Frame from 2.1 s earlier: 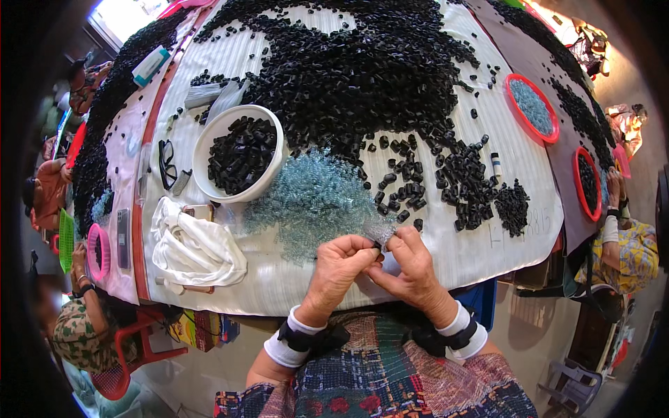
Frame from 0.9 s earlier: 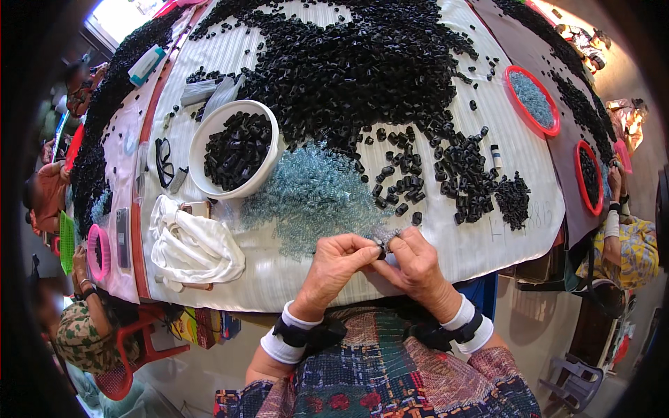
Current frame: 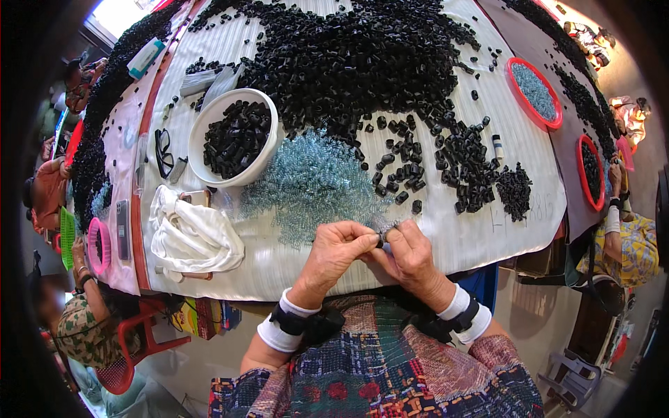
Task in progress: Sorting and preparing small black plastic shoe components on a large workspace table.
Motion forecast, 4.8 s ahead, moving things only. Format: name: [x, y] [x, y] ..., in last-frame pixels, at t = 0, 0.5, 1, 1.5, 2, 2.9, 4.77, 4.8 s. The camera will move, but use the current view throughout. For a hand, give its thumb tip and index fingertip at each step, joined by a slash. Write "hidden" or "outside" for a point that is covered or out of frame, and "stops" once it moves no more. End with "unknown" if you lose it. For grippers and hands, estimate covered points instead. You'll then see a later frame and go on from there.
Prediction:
bundle of thin gray wires: [385, 226] [387, 222] [383, 224] [387, 212] [385, 223] [389, 222] [385, 173] [386, 171]
right hand: [374, 247]/[390, 240] [383, 247]/[389, 234] [388, 237]/[392, 237] [381, 247]/[387, 231] [376, 248]/[388, 238] [377, 243]/[394, 236] [391, 197]/[387, 179] [392, 197]/[389, 179]

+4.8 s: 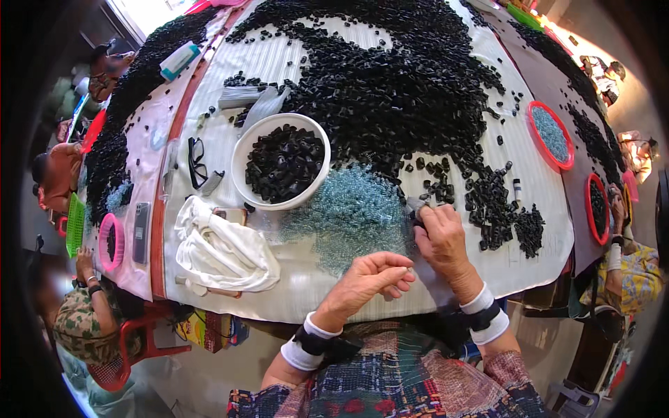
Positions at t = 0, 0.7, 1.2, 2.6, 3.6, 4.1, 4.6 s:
bundle of thin gray wires: [416, 205] [411, 264] [423, 223] [414, 248] [435, 245] [428, 197] [404, 187]
small black plastic cap: hidden hidden [393, 271] [405, 262] [409, 258] [410, 266] [410, 266]
left hand: [400, 269]/[408, 265] [395, 278]/[396, 275] [389, 270]/[388, 267] [400, 268]/[398, 256] [404, 264]/[406, 255] [405, 271]/[407, 263] [405, 273]/[407, 264]
right hand: [420, 229]/[419, 212] [407, 289]/[409, 275] [429, 241]/[429, 232] [418, 268]/[418, 256] [428, 262]/[429, 242] [433, 214]/[429, 201] [415, 203]/[406, 191]

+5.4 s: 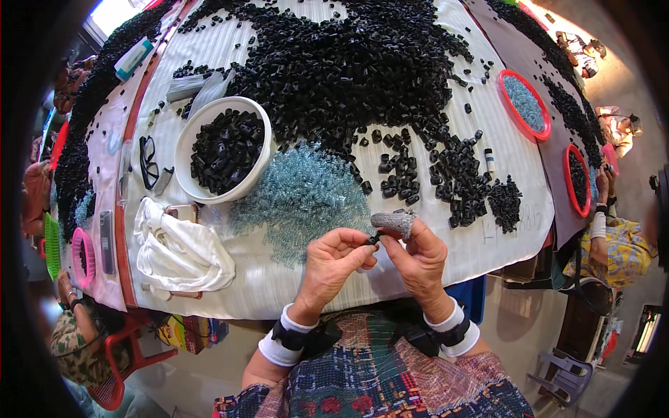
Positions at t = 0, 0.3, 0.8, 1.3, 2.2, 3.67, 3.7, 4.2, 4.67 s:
bundle of thin gray wires: [393, 222] [391, 223] [382, 228] [384, 223] [381, 229] [390, 164] [387, 168] [410, 172] [380, 195]
left hand: [366, 249]/[367, 238] [368, 247]/[369, 238] [368, 246]/[369, 238] [368, 245]/[368, 241] [373, 249]/[375, 250] [371, 248]/[374, 242] [370, 250]/[373, 243] [235, 174]/[244, 171] [265, 198]/[268, 178]
right hand: [384, 240]/[385, 222] [382, 239]/[384, 223] [385, 246]/[386, 237] [377, 256]/[386, 236] [372, 260]/[386, 247] [396, 190]/[396, 171] [395, 191]/[394, 173] [413, 193]/[410, 169] [392, 211]/[387, 199]

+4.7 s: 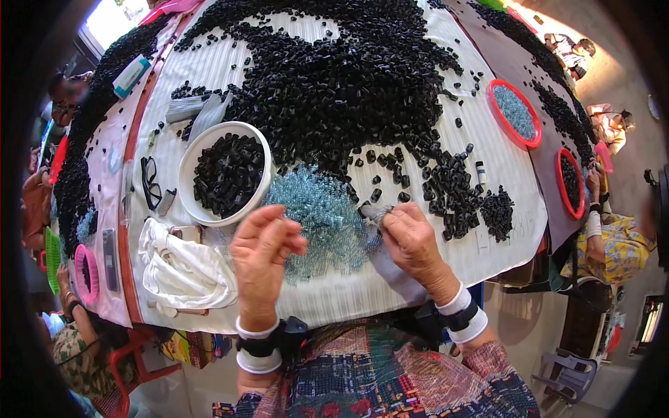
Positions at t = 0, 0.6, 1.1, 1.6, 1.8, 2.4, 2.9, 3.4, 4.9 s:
bundle of thin gray wires: [375, 213] [388, 214] [371, 183] [365, 252] [378, 254] [378, 211] [373, 245] [380, 242] [377, 200]
left hand: [267, 221]/[269, 203] [368, 271]/[372, 260] [366, 269]/[370, 260] [354, 263]/[355, 250] [355, 264]/[358, 254] [357, 264]/[359, 254] [367, 267]/[368, 255] stops
right hand: [387, 228]/[382, 217] [395, 228]/[392, 218] [385, 198]/[373, 184] [369, 274]/[366, 259] [380, 270]/[377, 257] [388, 230]/[384, 218] [386, 266]/[382, 252] [382, 266]/[381, 253] [386, 218]/[385, 205]

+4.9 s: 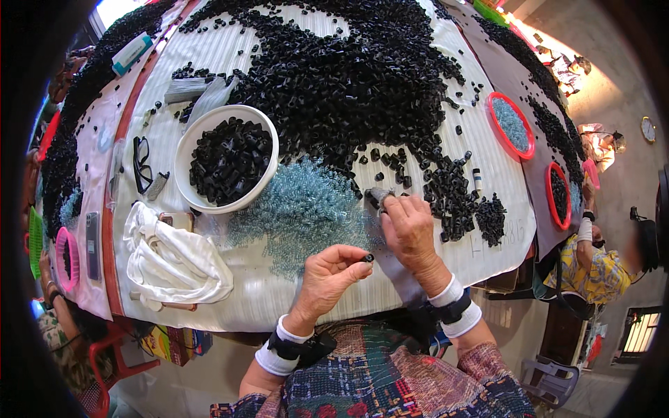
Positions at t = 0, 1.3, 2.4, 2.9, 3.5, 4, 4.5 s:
bundle of thin gray wires: [378, 198] [389, 236] [376, 238] [374, 245] [381, 241] [408, 218] [418, 200]
small black plastic cap: [368, 258] [367, 256] [366, 254] [370, 260] [372, 257] [368, 257] [338, 238]
left hand: [366, 266]/[365, 254] [367, 264]/[366, 253] [365, 259]/[363, 256] [367, 263]/[366, 260] [363, 253]/[368, 258] [364, 262]/[365, 258] [336, 244]/[340, 235]
right hand: [386, 216]/[387, 203] [379, 252]/[384, 239] [366, 270]/[379, 251] [366, 269]/[379, 260] [368, 265]/[384, 258] [399, 244]/[409, 232] [416, 217]/[419, 205]

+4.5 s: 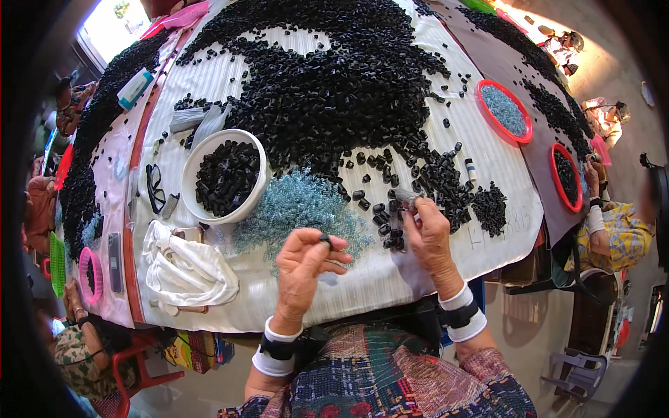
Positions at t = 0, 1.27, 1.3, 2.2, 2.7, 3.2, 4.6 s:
bundle of thin gray wires: [408, 198] [356, 259] [356, 260] [371, 210] [372, 222] [378, 222] [385, 225]
small black plastic cap: hidden hidden hidden [344, 259] hidden hidden [361, 256]
left hand: [324, 245]/[327, 237] [351, 271]/[354, 269] [352, 273]/[355, 271] [341, 262]/[345, 252] [356, 244]/[360, 247] [343, 233]/[350, 244] [363, 259]/[359, 247]
right hand: [408, 215]/[409, 202] [364, 280]/[362, 271] [364, 280]/[363, 271] [376, 232]/[372, 217] [370, 251]/[372, 234] [374, 244]/[376, 228] [381, 250]/[378, 225]

